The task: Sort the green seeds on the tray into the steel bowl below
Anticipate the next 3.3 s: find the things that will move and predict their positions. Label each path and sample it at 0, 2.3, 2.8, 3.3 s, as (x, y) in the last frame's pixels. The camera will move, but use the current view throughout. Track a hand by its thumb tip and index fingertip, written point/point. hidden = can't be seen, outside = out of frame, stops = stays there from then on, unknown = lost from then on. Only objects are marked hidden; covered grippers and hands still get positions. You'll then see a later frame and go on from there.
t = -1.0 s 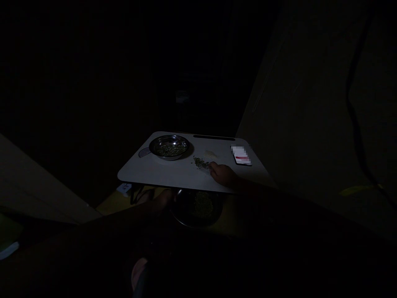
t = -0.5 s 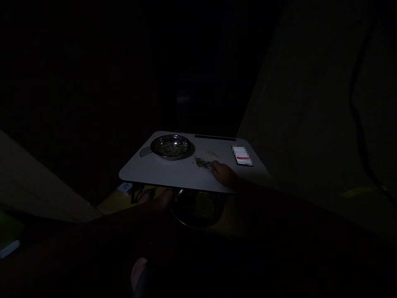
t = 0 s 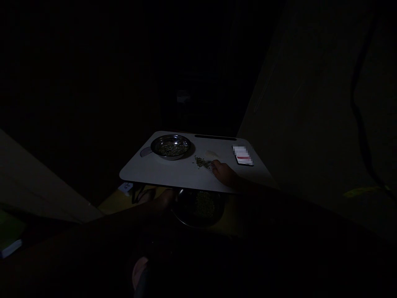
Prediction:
small clear plastic scoop: (209, 166) (202, 168) (200, 169) (196, 170)
right hand: (213, 168)/(211, 166) (208, 170)/(206, 167) (206, 170)/(204, 166) (202, 172)/(199, 167)

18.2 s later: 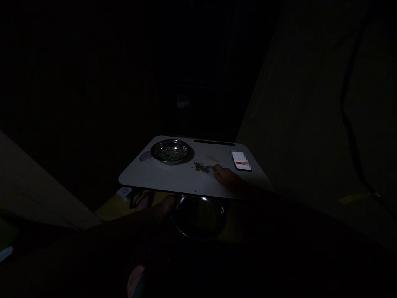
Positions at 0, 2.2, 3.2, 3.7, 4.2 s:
small clear plastic scoop: (210, 171) (207, 171) (205, 172) stops
right hand: (215, 173)/(214, 170) (213, 173)/(211, 171) (211, 175)/(209, 172) (211, 173)/(209, 169) (207, 177)/(205, 172)

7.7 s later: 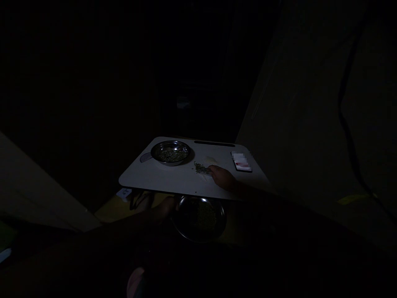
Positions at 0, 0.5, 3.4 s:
small clear plastic scoop: (204, 172) (202, 172) (215, 175)
right hand: (210, 173)/(207, 171) (209, 174)/(205, 172) (220, 177)/(219, 173)

